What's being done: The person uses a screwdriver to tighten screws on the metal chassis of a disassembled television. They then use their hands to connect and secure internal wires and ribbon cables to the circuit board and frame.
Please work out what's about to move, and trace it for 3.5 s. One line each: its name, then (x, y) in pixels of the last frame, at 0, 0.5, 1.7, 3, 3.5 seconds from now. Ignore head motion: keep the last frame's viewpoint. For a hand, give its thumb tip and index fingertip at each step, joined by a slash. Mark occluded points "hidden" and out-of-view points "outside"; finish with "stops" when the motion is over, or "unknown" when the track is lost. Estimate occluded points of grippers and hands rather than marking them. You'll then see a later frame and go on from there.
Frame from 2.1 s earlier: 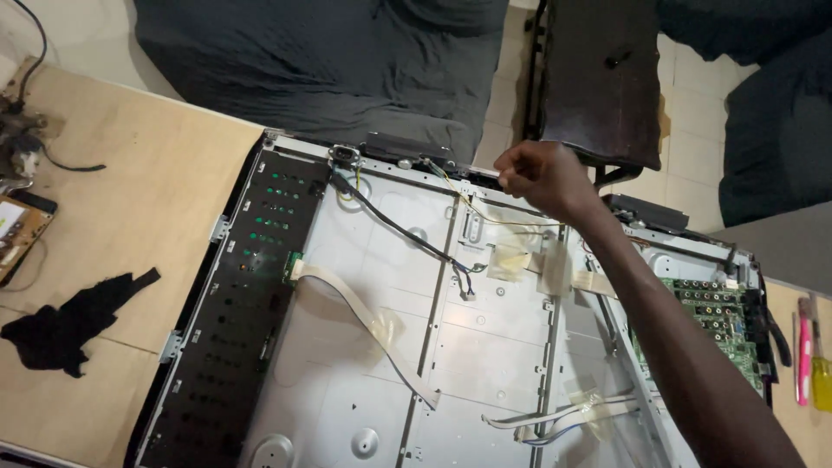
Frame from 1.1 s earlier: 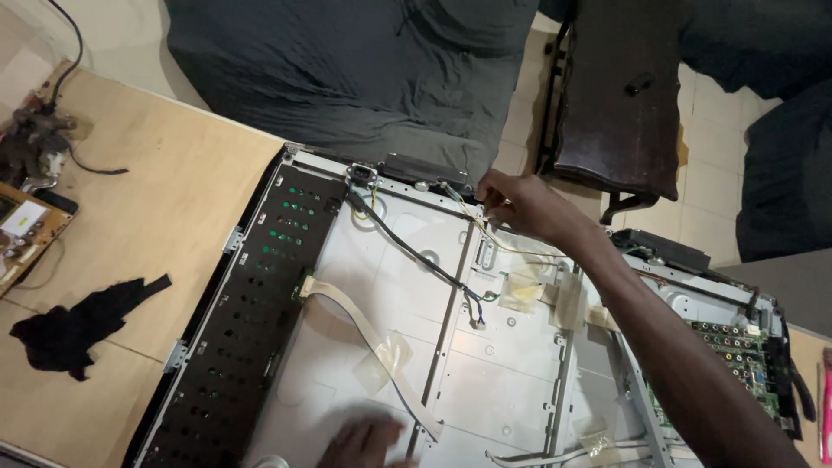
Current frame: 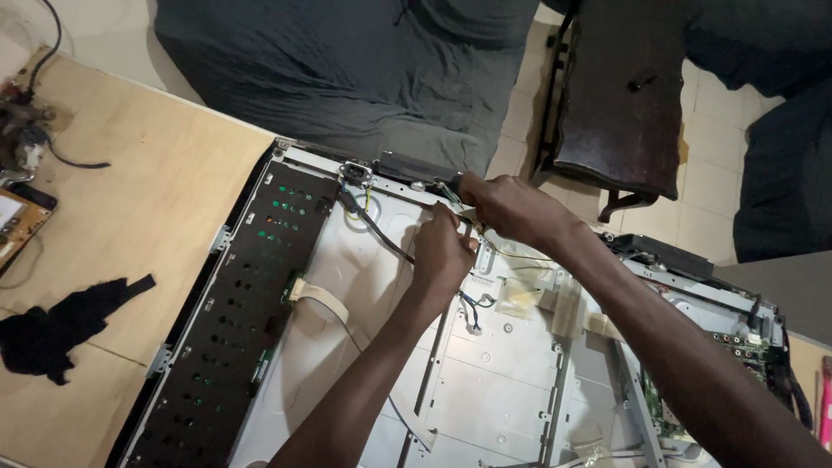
right hand: (483, 221)/(471, 202) (478, 220)/(465, 209) (483, 223)/(468, 206) (485, 223)/(480, 212) (512, 213)/(511, 194)

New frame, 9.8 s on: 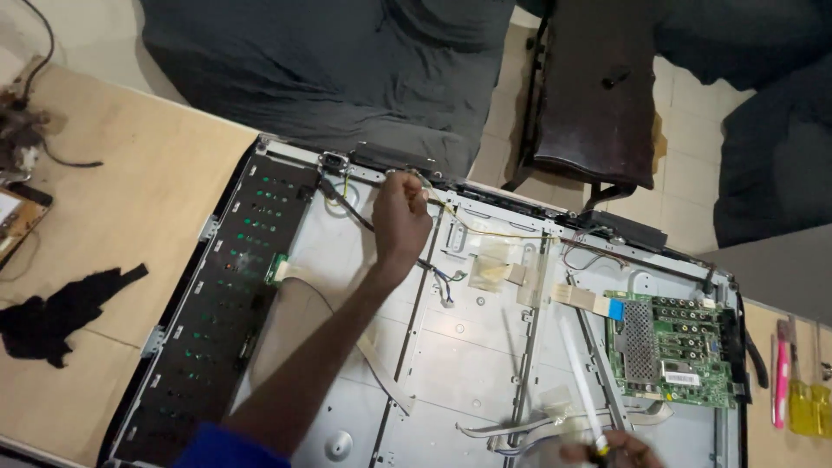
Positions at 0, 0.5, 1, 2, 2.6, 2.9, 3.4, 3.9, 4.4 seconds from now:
long screwdriver with black and yellow handle: hidden (573, 247) (526, 210) (506, 210) (500, 207) (463, 204) (464, 171) (475, 169) (478, 167)
left hand: (421, 199)/(422, 189) (437, 203)/(444, 205) (450, 215)/(435, 207) (450, 216)/(431, 204) (450, 217)/(431, 203) (449, 213)/(437, 206) stops

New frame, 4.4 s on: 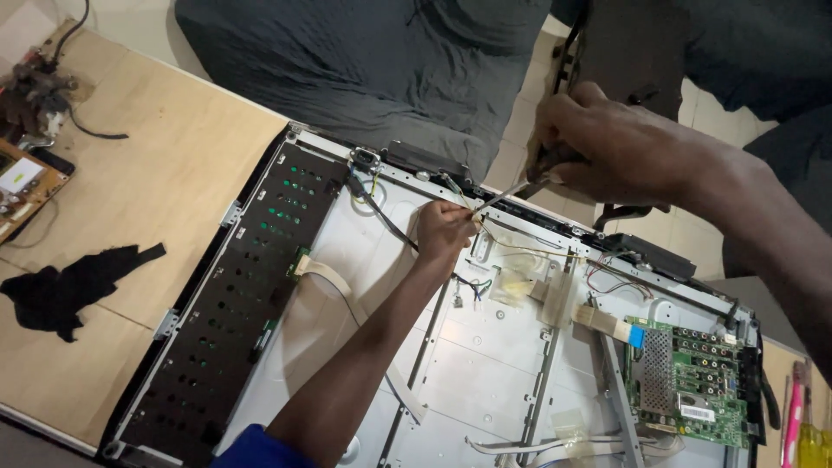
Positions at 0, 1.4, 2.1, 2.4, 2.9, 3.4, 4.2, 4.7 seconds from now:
long screwdriver with black and yellow handle: (530, 179) (519, 177) (519, 175) (521, 175) (517, 173) (516, 173) (519, 166) (523, 173)
right hand: (558, 174)/(544, 144) (519, 125)/(543, 124) (517, 136)/(556, 148) (527, 127)/(559, 149) (524, 155)/(534, 147) (530, 176)/(536, 159) stops

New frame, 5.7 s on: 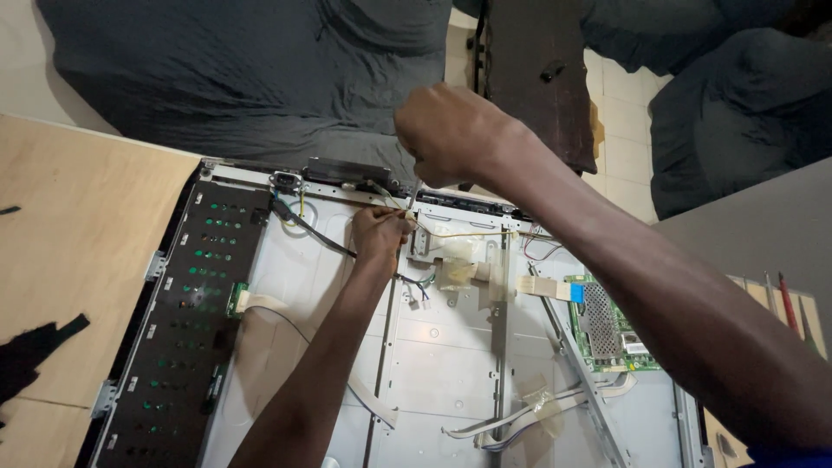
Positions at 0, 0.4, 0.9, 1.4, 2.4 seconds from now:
long screwdriver with black and yellow handle: (420, 179) (416, 180) (423, 174) (421, 174) (608, 245)
left hand: (412, 227)/(397, 213) (410, 229)/(402, 214) (411, 226)/(396, 215) (411, 226)/(395, 214) (388, 220)/(382, 220)
right hand: (438, 149)/(440, 163) (443, 152)/(439, 158) (435, 165)/(438, 162) (434, 162)/(439, 161) (646, 289)/(615, 305)

